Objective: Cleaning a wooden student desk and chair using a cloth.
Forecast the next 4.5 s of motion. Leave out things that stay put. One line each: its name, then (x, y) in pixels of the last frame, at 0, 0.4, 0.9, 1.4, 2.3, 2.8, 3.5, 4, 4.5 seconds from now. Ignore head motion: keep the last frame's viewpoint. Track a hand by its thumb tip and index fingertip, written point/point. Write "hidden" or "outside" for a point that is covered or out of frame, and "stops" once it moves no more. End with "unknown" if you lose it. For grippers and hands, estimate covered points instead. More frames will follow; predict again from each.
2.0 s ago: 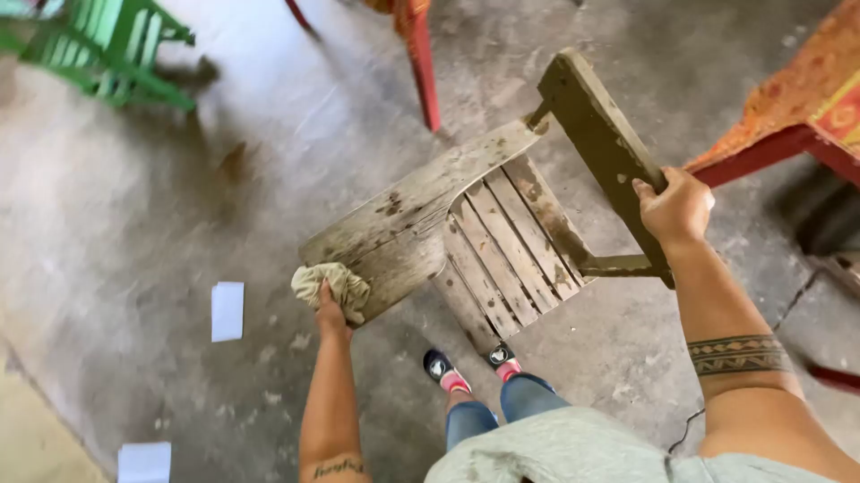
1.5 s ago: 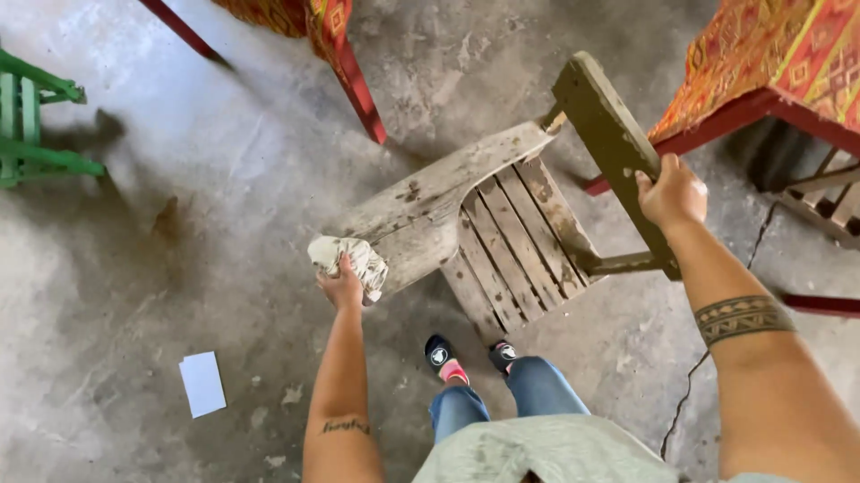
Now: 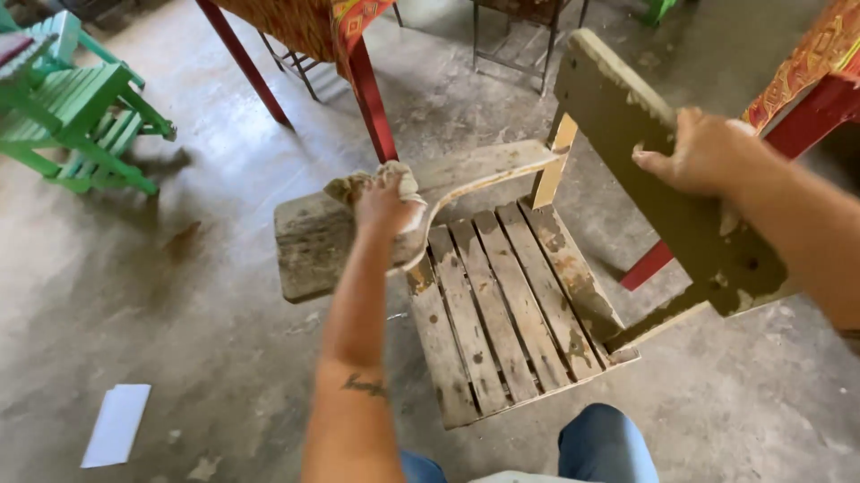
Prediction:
off-white cloth: (383, 192) (367, 174) (384, 197) (394, 181) (386, 201) (339, 224) (340, 218) (396, 171) (423, 148)
left hand: (420, 200)/(397, 170) (410, 178)/(388, 163) (408, 215)/(394, 189) (334, 189)/(283, 171) (320, 228)/(292, 216) (310, 236)/(274, 222) (288, 237)/(260, 221) (301, 238)/(270, 223) (291, 246)/(263, 225)
right hand: (639, 162)/(688, 128) (673, 191)/(707, 139) (624, 186)/(643, 167) (410, 198)/(415, 171) (383, 212)/(401, 171) (339, 252)/(337, 212) (344, 244)/(344, 212) (382, 195)/(374, 182) (416, 163)/(443, 127)

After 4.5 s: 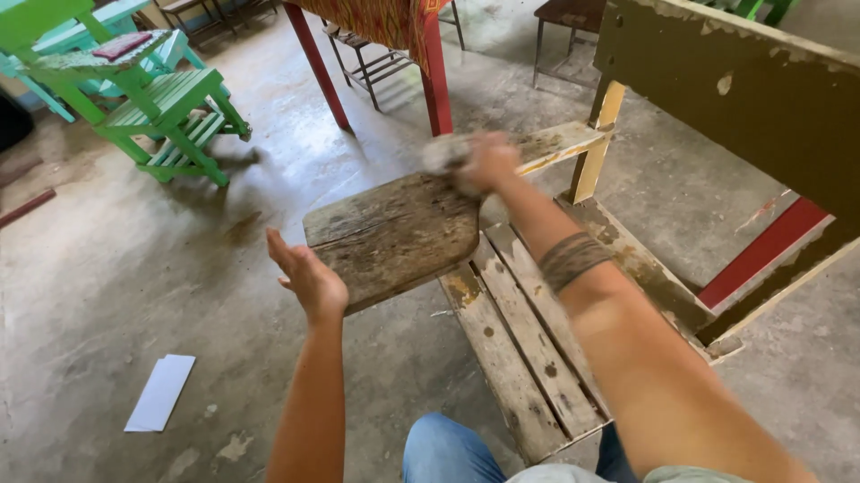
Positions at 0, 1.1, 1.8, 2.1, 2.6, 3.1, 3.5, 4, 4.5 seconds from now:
off-white cloth: (457, 157) (556, 129) (557, 131) (609, 157) (462, 244) (544, 165) (466, 251) (409, 269) (654, 198)
left hand: (297, 246)/(270, 227) (339, 238)/(299, 220) (331, 240)/(290, 225) (331, 241)/(288, 226) (330, 237)/(286, 223) (337, 241)/(292, 224) (309, 236)/(282, 220) (296, 240)/(279, 219) (354, 239)/(327, 216)
right hand: (449, 172)/(478, 136) (573, 139)/(594, 131) (582, 147)/(595, 128) (643, 155)/(644, 136) (453, 253)/(471, 222) (541, 160)/(573, 159) (455, 280)/(457, 261) (400, 292)/(389, 266) (625, 238)/(630, 203)

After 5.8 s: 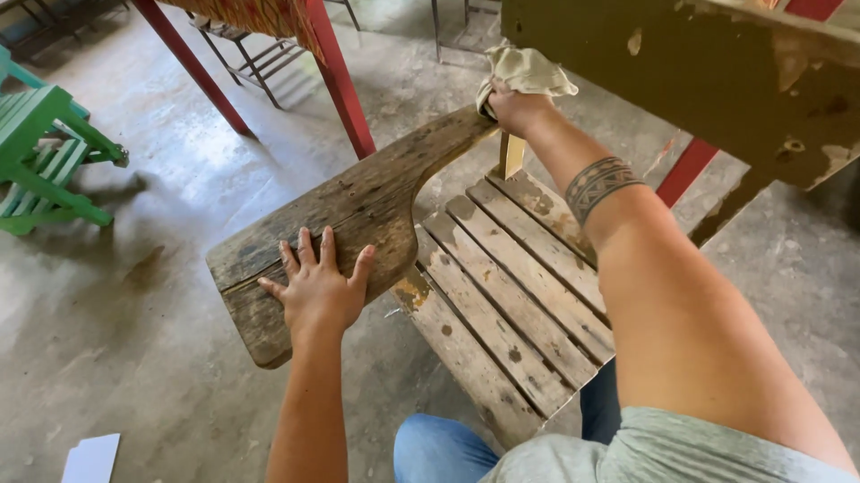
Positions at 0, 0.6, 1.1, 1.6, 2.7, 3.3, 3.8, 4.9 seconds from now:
off-white cloth: (524, 75) (803, 135) (781, 88) outside (697, 239) (651, 278) outside (404, 186)
left hand: (372, 253)/(327, 231) (366, 253)/(321, 230) (358, 258)/(312, 235) (354, 262)/(309, 238) (352, 261)/(306, 238) (348, 259)/(304, 237) (344, 260)/(298, 239) (359, 267)/(311, 246)
right hand: (505, 111)/(496, 102) (711, 173)/(725, 141) (715, 106)/(725, 94) (854, 197)/(848, 165) (660, 227)/(712, 221) (621, 271)/(663, 260) (776, 219)/outside (383, 198)/(385, 175)

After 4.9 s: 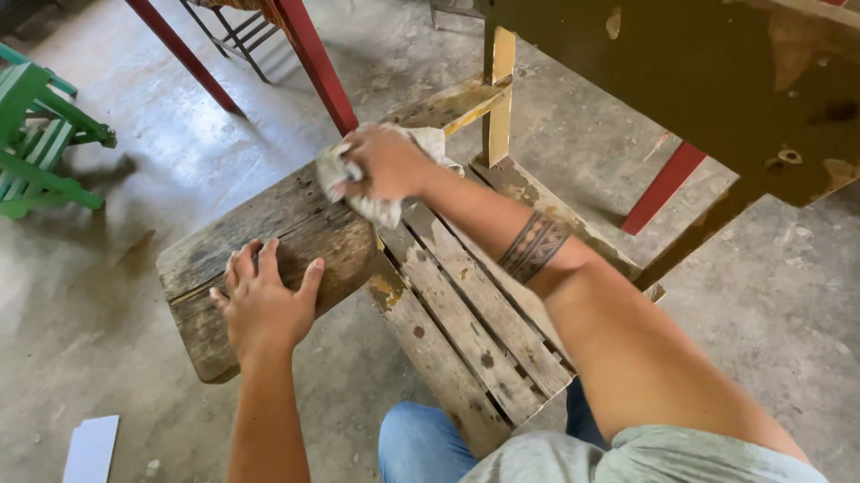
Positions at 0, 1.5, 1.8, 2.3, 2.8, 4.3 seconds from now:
off-white cloth: (370, 174) (494, 154) (474, 64) (482, 158) (385, 236) (471, 279)
left hand: (317, 262)/(269, 241) (302, 251)/(246, 231) (301, 256)/(246, 234) (303, 249)/(250, 229) (311, 243)/(257, 223) (299, 234)/(264, 219)
right hand: (347, 187)/(349, 163) (501, 150)/(515, 137) (470, 68)/(497, 44) (494, 141)/(480, 137) (382, 245)/(384, 227) (480, 336)/(453, 274)

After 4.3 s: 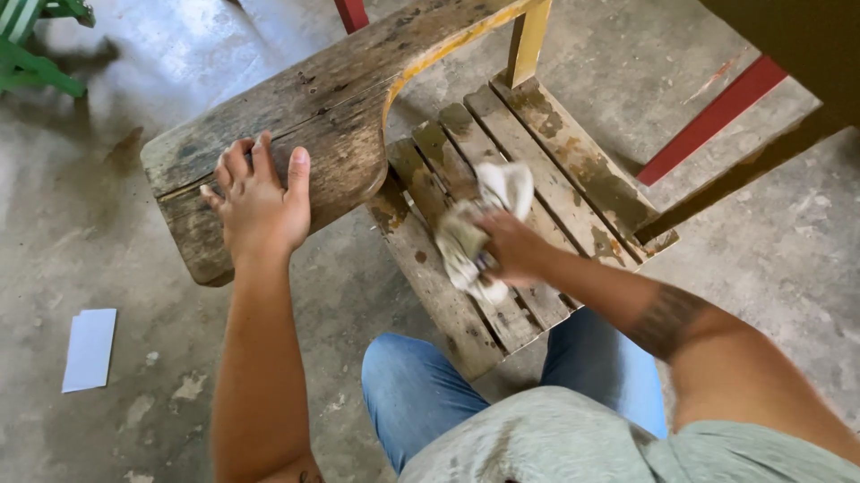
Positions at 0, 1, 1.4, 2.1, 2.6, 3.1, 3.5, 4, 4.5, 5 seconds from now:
off-white cloth: (478, 225) (472, 213) (448, 260) (473, 311) (498, 215) (446, 138) (555, 272) (515, 141) (499, 122) (594, 57)
left hand: (300, 155)/(264, 136) (309, 157)/(268, 140) (311, 154)/(265, 134) (316, 151)/(271, 135) (316, 160)/(272, 143) (319, 165)/(273, 145) (313, 159)/(267, 140) (317, 165)/(270, 147) (318, 166)/(271, 146) (313, 173)/(266, 151)
right hand: (481, 283)/(460, 218) (464, 265)/(459, 210) (431, 308)/(434, 268) (499, 357)/(484, 338) (478, 272)/(509, 240) (435, 176)/(440, 133) (558, 327)/(539, 300) (492, 178)/(510, 166) (487, 160)/(496, 150) (562, 92)/(603, 74)

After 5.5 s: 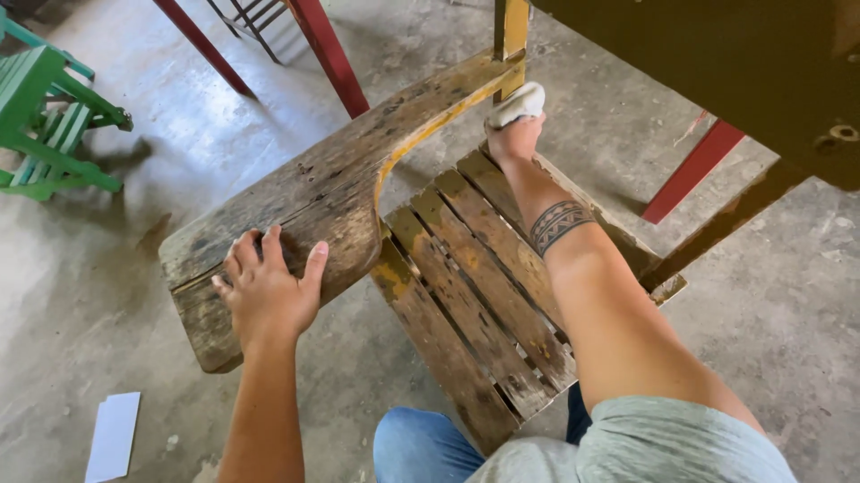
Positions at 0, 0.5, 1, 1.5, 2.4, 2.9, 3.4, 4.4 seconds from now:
off-white cloth: (517, 106) (544, 68) (544, 163) (587, 242) (505, 242) (492, 241) (555, 239) (756, 140)
left hand: (322, 245)/(270, 226) (322, 249)/(270, 228) (327, 243)/(277, 220) (320, 243)/(279, 221) (320, 239)/(278, 220) (330, 232)/(293, 202) (353, 241)/(309, 194) (357, 232)/(314, 190)
right hand: (484, 117)/(523, 94) (517, 69)/(527, 60) (533, 183)/(546, 164) (583, 268)/(600, 263) (495, 286)/(492, 243) (484, 283)/(481, 261) (540, 266)/(554, 240) (691, 148)/(783, 136)

